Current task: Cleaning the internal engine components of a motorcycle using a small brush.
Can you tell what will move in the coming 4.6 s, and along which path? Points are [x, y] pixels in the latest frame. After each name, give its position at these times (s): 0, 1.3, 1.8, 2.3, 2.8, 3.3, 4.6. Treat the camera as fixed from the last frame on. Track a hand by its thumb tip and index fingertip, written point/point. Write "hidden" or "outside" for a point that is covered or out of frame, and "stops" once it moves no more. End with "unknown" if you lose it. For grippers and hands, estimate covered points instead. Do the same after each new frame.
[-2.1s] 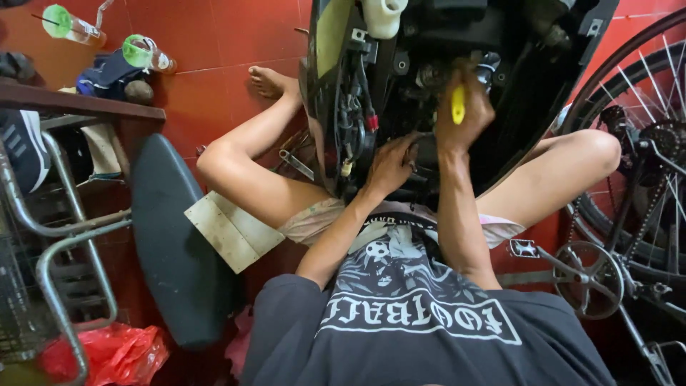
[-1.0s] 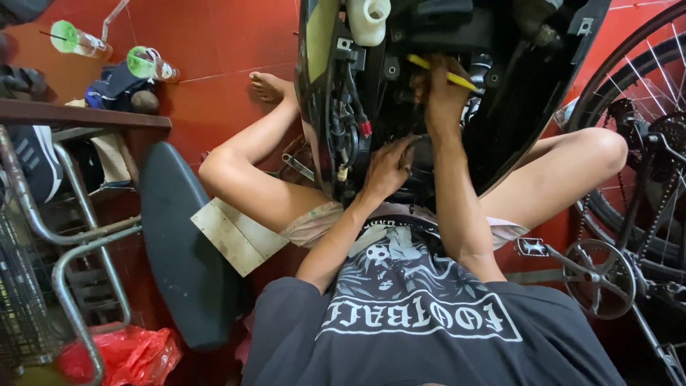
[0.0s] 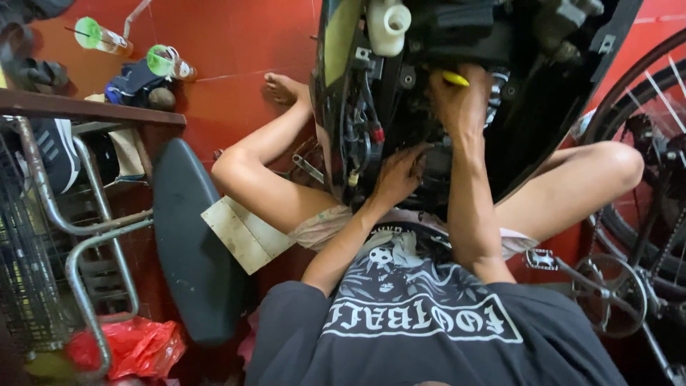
yellow-handled paintbrush: [450, 76] [453, 73] [464, 76] [456, 90] [461, 101] [449, 107] [479, 106]
left hand: [421, 161]/[432, 145] [420, 161]/[429, 144] [421, 160]/[430, 144] [422, 160]/[430, 141] [420, 159]/[428, 146] [411, 166]/[419, 159] [422, 160]/[432, 146]
right hand: [438, 72]/[441, 86] [435, 66]/[435, 69] [451, 68]/[452, 66] [444, 86]/[483, 58] [460, 93]/[474, 74] [444, 99]/[441, 92] [476, 83]/[465, 92]

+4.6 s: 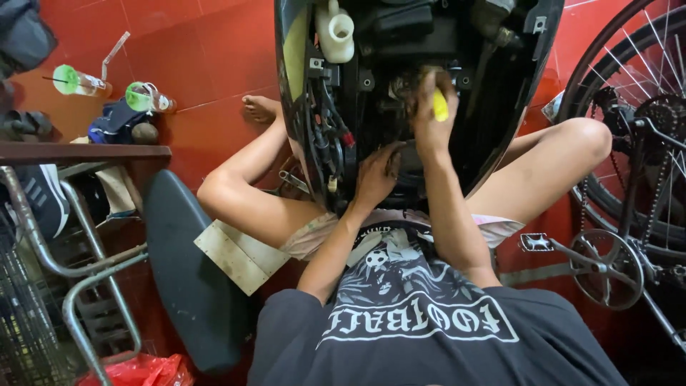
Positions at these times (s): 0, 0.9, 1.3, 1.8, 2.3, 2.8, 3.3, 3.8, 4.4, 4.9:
yellow-handled paintbrush: [437, 99] [423, 84] [413, 89] [437, 85] [428, 82] [415, 96] [446, 87] [415, 109] [417, 124] [409, 132]
right hand: [430, 76]/[423, 87] [407, 65]/[408, 79] [403, 66]/[408, 75] [424, 63]/[425, 61] [420, 63]/[415, 75] [411, 73]/[413, 82] [429, 60]/[425, 72] [400, 86]/[385, 88] [404, 111]/[400, 106] [392, 122]/[390, 119]

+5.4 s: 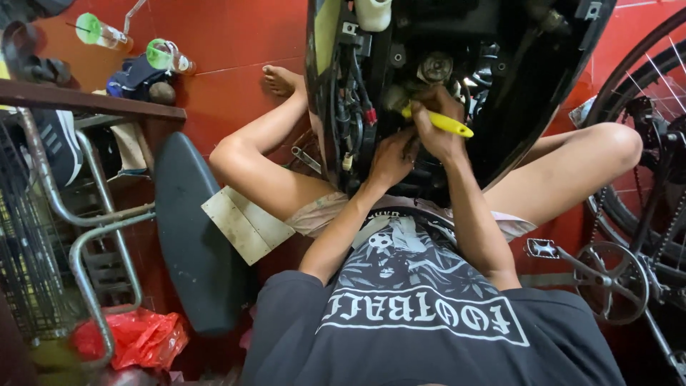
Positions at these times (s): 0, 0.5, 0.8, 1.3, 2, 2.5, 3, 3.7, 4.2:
yellow-handled paintbrush: [429, 117] [426, 125] [429, 113] [432, 115] [425, 112] [431, 112] [434, 90] [474, 77] [467, 84]
left hand: [418, 140]/[423, 130] [414, 140]/[420, 135] [416, 137]/[418, 145] [417, 136]/[424, 133] [409, 140]/[414, 144] [418, 138]/[420, 127] [417, 143]/[420, 132] [412, 139]/[421, 129] [417, 133]/[425, 126]
right hand: [413, 102]/[415, 98] [409, 114]/[410, 104] [418, 98]/[416, 87] [423, 100]/[421, 94] [413, 94]/[415, 91] [414, 91]/[415, 95] [422, 71]/[418, 84] [478, 43]/[478, 36] [464, 64]/[472, 47]

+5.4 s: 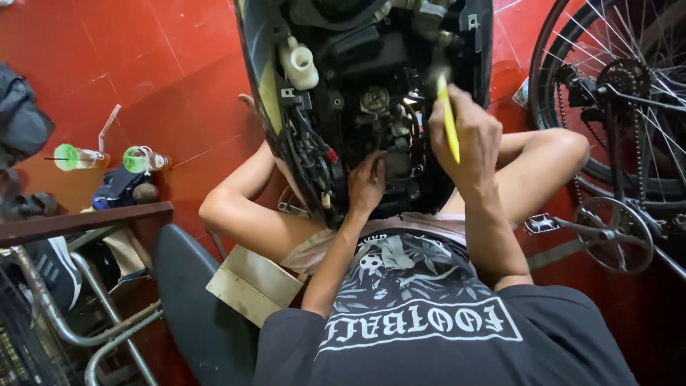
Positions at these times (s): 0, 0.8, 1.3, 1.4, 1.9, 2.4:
yellow-handled paintbrush: [447, 112] [448, 117] [436, 138] [430, 139] [421, 147] [424, 148]
right hand: [435, 103]/[440, 89] [442, 107]/[445, 92] [426, 131]/[434, 116] [426, 131]/[434, 116] [410, 129]/[410, 126] [411, 134]/[415, 133]

